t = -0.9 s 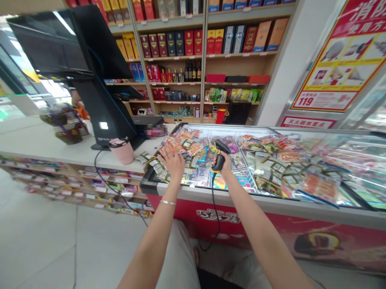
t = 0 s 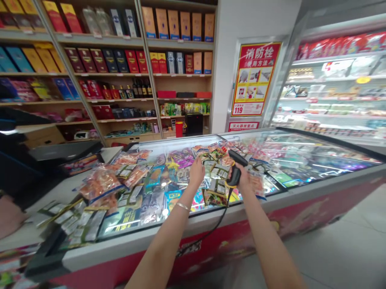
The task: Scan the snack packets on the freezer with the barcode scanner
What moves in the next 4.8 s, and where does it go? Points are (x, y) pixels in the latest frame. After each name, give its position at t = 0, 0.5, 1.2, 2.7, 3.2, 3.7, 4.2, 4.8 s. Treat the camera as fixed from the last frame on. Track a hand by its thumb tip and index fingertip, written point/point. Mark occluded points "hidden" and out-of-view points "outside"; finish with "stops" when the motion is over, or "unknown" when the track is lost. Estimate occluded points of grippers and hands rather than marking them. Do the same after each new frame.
black and yellow barcode scanner: (235, 168) (234, 170) (233, 171) (232, 174) (226, 173) (159, 183) (153, 190) (153, 189)
small green and white snack packet: hidden (205, 155) (202, 154) (202, 149) (160, 149) (103, 179) hidden hidden
left hand: (202, 166)/(202, 157) (203, 165)/(207, 159) (197, 156)/(200, 155) (200, 157)/(200, 157) (157, 162)/(155, 161) (104, 187)/(93, 179) (112, 193)/(102, 184) (107, 199)/(102, 184)
right hand: (235, 164)/(234, 168) (234, 165)/(234, 170) (233, 166)/(231, 172) (231, 169)/(227, 171) (227, 168)/(223, 170) (158, 178)/(156, 181) (151, 184)/(149, 188) (151, 185)/(150, 188)

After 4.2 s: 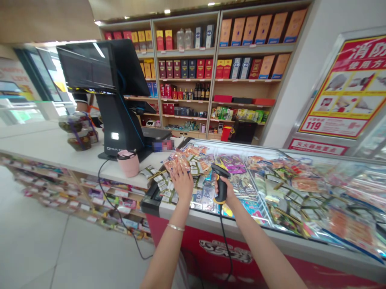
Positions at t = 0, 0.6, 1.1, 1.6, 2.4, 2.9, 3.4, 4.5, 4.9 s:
black and yellow barcode scanner: (221, 182) (221, 182) (221, 182) (251, 182) hidden hidden (340, 207) (290, 196) (287, 196)
small green and white snack packet: hidden hidden hidden hidden hidden hidden (259, 169) (255, 171) (250, 173)
left hand: (189, 173)/(184, 163) (185, 175)/(183, 163) (185, 175)/(183, 164) (198, 167)/(195, 157) (312, 233)/(313, 218) (296, 215)/(291, 201) (257, 167)/(261, 165) (260, 172)/(247, 161) (246, 167)/(245, 165)
right hand: (220, 177)/(217, 180) (220, 177)/(218, 179) (221, 177)/(217, 180) (250, 177)/(247, 181) unknown

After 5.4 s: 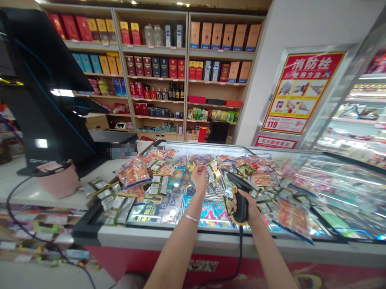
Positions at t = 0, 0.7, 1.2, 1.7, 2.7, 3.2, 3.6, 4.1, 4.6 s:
black and yellow barcode scanner: (241, 198) (238, 193) (171, 194) (166, 200) (178, 202) (302, 215) (279, 208) (269, 208) (268, 208)
small green and white snack packet: (215, 169) (197, 167) (129, 192) hidden hidden hidden hidden hidden hidden
left hand: (204, 168)/(205, 167) (185, 166)/(188, 166) (123, 191)/(121, 182) (122, 195)/(120, 187) (121, 193)/(122, 188) (201, 174)/(198, 162) (248, 191)/(245, 176) (251, 200)/(242, 191) (251, 207)/(239, 204)
right hand: (238, 190)/(235, 192) (237, 187)/(232, 187) (171, 188)/(169, 190) (163, 193)/(162, 196) (177, 195)/(175, 196) (297, 204)/(292, 204) (275, 201)/(272, 199) (265, 199)/(263, 197) (264, 201)/(262, 197)

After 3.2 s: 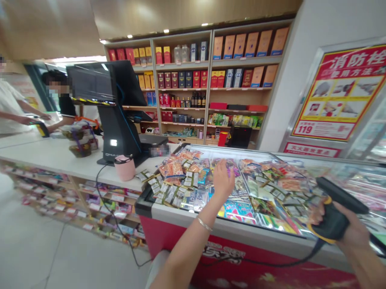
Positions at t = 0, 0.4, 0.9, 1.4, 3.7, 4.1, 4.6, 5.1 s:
black and yellow barcode scanner: (335, 214) (310, 208) (299, 208) (298, 208) (280, 203) (226, 186) (206, 189) (207, 189)
small green and white snack packet: hidden hidden hidden (272, 204) (225, 178) (166, 171) (148, 184) (159, 189)
left hand: (231, 169)/(229, 161) (276, 191)/(273, 178) (279, 201)/(269, 193) (279, 208)/(266, 205) (231, 168)/(229, 166) (156, 165)/(156, 164) (146, 189)/(144, 180) (151, 189)/(153, 184)
right hand: (329, 203)/(323, 203) (305, 201)/(303, 200) (294, 199)/(292, 198) (293, 201)/(291, 198) (271, 194)/(267, 194) (226, 179)/(222, 181) (204, 182)/(202, 185) (206, 183)/(203, 186)

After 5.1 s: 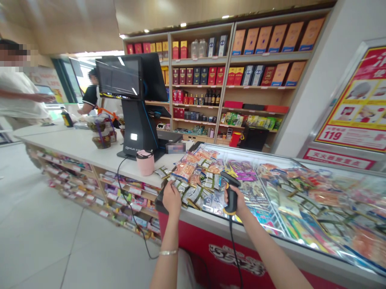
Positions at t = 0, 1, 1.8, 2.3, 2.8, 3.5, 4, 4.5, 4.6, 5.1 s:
black and yellow barcode scanner: (232, 193) (364, 215) (350, 214) (355, 215) (318, 186) (267, 187) (269, 187) (273, 185) (275, 183) (257, 187)
small green and white snack packet: hidden hidden (305, 195) (306, 200) (252, 165) (232, 163) (234, 164) (234, 165) (233, 163) (205, 168)
left hand: (172, 186)/(173, 181) (281, 187)/(288, 184) (308, 200)/(297, 188) (298, 196)/(299, 194) (248, 162)/(251, 159) (227, 159)/(229, 156) (229, 160)/(231, 157) (228, 160)/(231, 157) (228, 160)/(230, 157) (200, 164)/(201, 160)
right hand: (230, 186)/(227, 189) (368, 209)/(357, 212) (350, 206)/(343, 206) (354, 208)/(346, 206) (314, 180)/(307, 180) (261, 184)/(260, 187) (263, 184)/(262, 188) (269, 179)/(264, 180) (273, 177)/(267, 178) (258, 181)/(253, 182)

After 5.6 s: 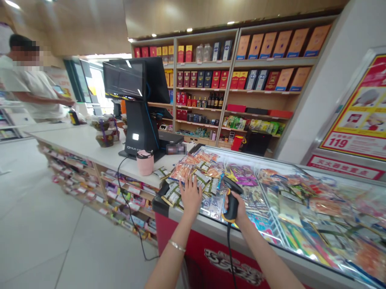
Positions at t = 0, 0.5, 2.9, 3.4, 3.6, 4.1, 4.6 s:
black and yellow barcode scanner: (232, 198) (232, 199) outside (271, 183) (259, 188) stops
small green and white snack packet: hidden hidden (298, 207) (229, 165) (232, 168) (234, 169) (236, 170)
left hand: (199, 186)/(197, 176) (199, 186)/(196, 177) (303, 217)/(293, 196) (228, 164)/(225, 159) (230, 165)/(226, 158) (232, 166)/(230, 160) (233, 166)/(231, 160)
right hand: (232, 192)/(229, 195) (231, 192)/(229, 195) outside/(380, 241) (269, 179)/(266, 181) (254, 182)/(253, 185) (255, 184)/(254, 186) (257, 183)/(254, 186)

